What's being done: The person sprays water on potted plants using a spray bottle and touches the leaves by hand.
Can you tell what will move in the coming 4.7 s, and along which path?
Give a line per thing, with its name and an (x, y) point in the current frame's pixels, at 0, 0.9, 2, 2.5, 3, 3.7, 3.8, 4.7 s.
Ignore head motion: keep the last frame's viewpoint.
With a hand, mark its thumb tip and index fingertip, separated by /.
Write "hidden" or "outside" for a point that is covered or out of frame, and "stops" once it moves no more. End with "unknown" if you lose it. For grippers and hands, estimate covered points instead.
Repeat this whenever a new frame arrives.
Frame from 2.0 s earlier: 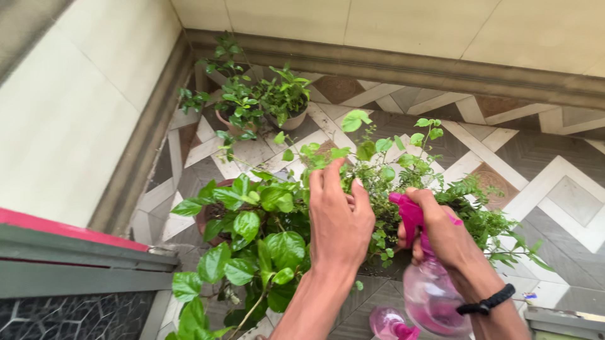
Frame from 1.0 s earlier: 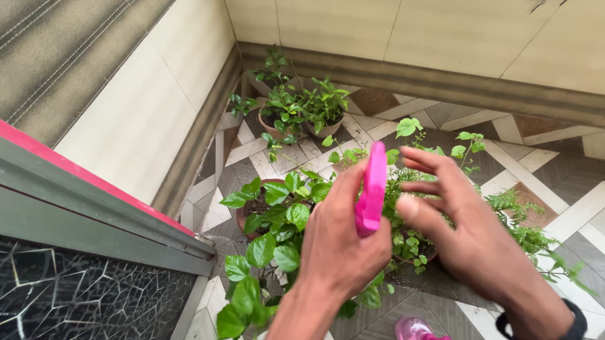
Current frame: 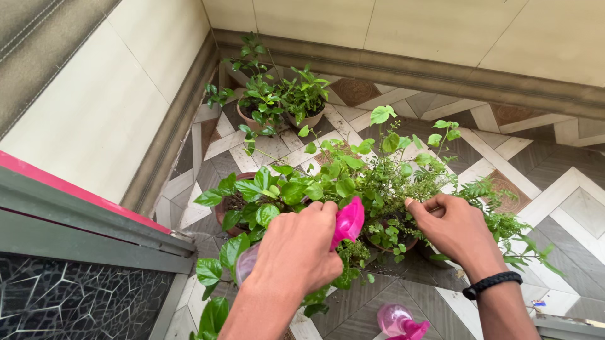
clear spray bottle with pink trigger head: (298, 247) (376, 262) (387, 276) (378, 272) (381, 272) (375, 276) (378, 279) (395, 281)
left hand: (320, 249)/(324, 225) (380, 234)/(372, 224) (399, 242)/(394, 237) (383, 237)/(384, 246) (386, 235)/(384, 243) (382, 244)/(377, 249) (385, 246)/(380, 252) (405, 248)/(403, 246)
right hand: (409, 204)/(427, 215) (413, 202)/(444, 200) (424, 207)/(441, 205) (404, 206)/(414, 202) (402, 202)/(405, 200) (401, 208)/(403, 204) (396, 207)/(398, 204) (406, 189)/(401, 189)

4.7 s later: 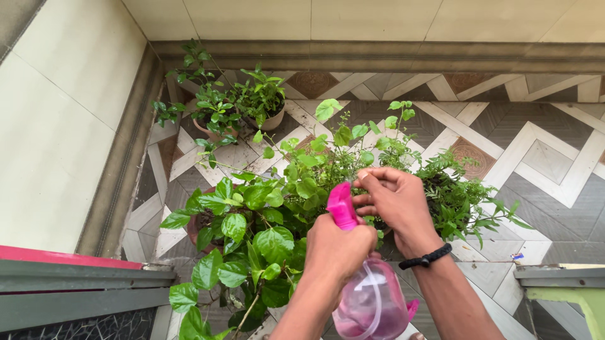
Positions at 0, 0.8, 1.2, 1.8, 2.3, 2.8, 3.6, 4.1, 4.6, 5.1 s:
clear spray bottle with pink trigger head: (362, 271) (349, 250) (369, 265) (381, 276) (364, 256) (368, 244) (413, 260) (397, 266) (383, 255) (378, 249)
left hand: (365, 236)/(366, 234) (347, 198)/(344, 212) (382, 228)/(371, 219) (377, 276)/(362, 221) (317, 255)/(296, 216) (312, 230)/(290, 198) (304, 225)/(285, 196) (311, 220)/(291, 191) (311, 212)/(293, 185) (305, 210)/(291, 183)
right hand: (362, 174)/(358, 176) (333, 188)/(328, 186) (350, 223)/(353, 204) (361, 240)/(355, 200) (370, 221)/(374, 188) (355, 224)/(362, 214) (402, 231)/(396, 219) (380, 215)/(383, 217) (364, 208)/(371, 210) (363, 205)/(360, 207)

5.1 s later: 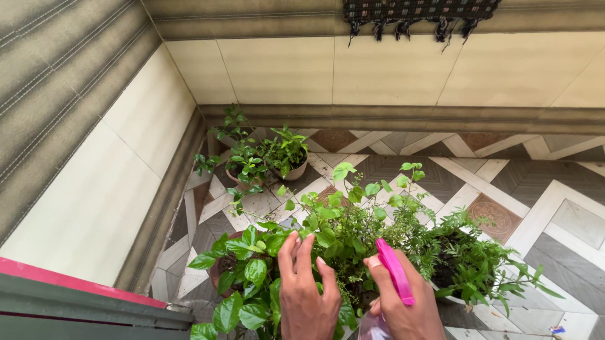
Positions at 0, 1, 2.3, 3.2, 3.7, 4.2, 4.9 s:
clear spray bottle with pink trigger head: (388, 305) (391, 308) (395, 305) (400, 320) (401, 317) (402, 314) (402, 325)
left hand: (320, 262)/(309, 236) (332, 258)/(320, 229) (342, 260)/(327, 229) (358, 268)/(333, 225) (357, 264)/(331, 225) (355, 263)/(327, 224) (352, 259)/(324, 219)
right hand: (373, 260)/(371, 262) (370, 261)/(372, 274) (377, 257)/(382, 271) (385, 254)/(382, 264) (387, 254)/(380, 271) (387, 254)/(381, 267) (388, 254)/(383, 289)

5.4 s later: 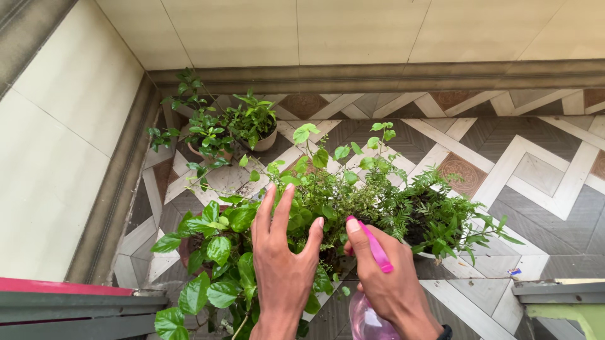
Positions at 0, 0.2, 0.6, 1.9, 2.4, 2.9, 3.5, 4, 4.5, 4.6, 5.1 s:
left hand: (319, 223)/(288, 187) (318, 223)/(287, 188) (318, 223)/(287, 188) (303, 222)/(280, 196) (305, 224)/(270, 194) (286, 227)/(270, 197) (302, 217)/(278, 199) (300, 219)/(283, 194) (293, 221)/(278, 195) stops
right hand: (352, 221)/(350, 252) (359, 217)/(357, 259) (359, 222)/(355, 252) (368, 219)/(356, 260) (365, 222)/(348, 268) (363, 221)/(349, 267) (371, 216)/(353, 260) (361, 221)/(345, 246) (361, 218)/(350, 258) (371, 214)/(354, 259) (360, 216)/(353, 265)

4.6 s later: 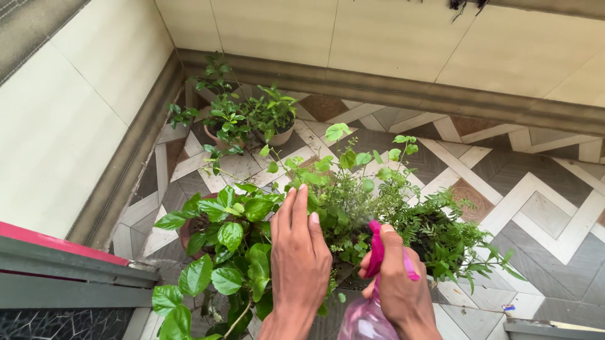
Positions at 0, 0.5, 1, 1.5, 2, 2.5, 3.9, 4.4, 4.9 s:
clear spray bottle with pink trigger head: (375, 293) (377, 292) (374, 291) (374, 283) (373, 288) (381, 292) (384, 321) outside (408, 328)
left hand: (312, 216)/(301, 188) (313, 214)/(303, 187) (316, 212)/(307, 184) (322, 215)/(315, 185) (333, 225)/(338, 197) (348, 228)/(349, 206) (345, 243)/(333, 219) (360, 243)/(345, 215) (352, 261)/(338, 227)
right hand: (392, 225)/(366, 266) (381, 224)/(363, 272) (373, 225)/(361, 260) (385, 221)/(364, 268) (378, 229)/(359, 263) (385, 228)/(368, 261) (393, 245)/(367, 269) (421, 263)/(387, 281) (424, 245)/(387, 267)

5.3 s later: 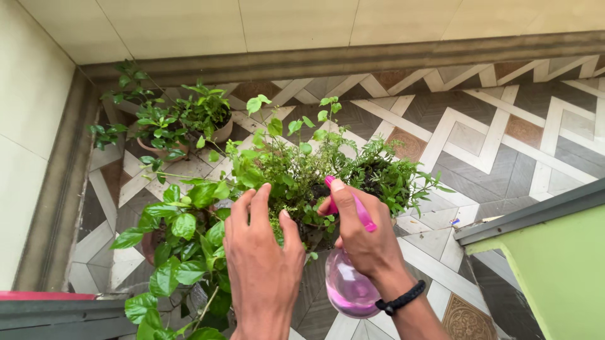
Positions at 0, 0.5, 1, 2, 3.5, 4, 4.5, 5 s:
clear spray bottle with pink trigger head: (352, 255) (345, 257) (335, 256) (336, 264) (337, 251) (349, 242) (339, 245) (336, 244)
left hand: (282, 214)/(261, 186) (286, 216)/(264, 186) (276, 213)/(250, 189) (286, 210)/(259, 191) (286, 207)/(262, 181) (303, 199)/(274, 176) (284, 203)/(255, 180) (275, 207)/(246, 184)
right hand: (340, 182)/(323, 212) (331, 185)/(318, 214) (339, 185)/(317, 213) (314, 200)/(306, 228) (313, 160)/(305, 201) (329, 150)/(317, 190) (322, 156)/(309, 196) (316, 159)/(309, 197)

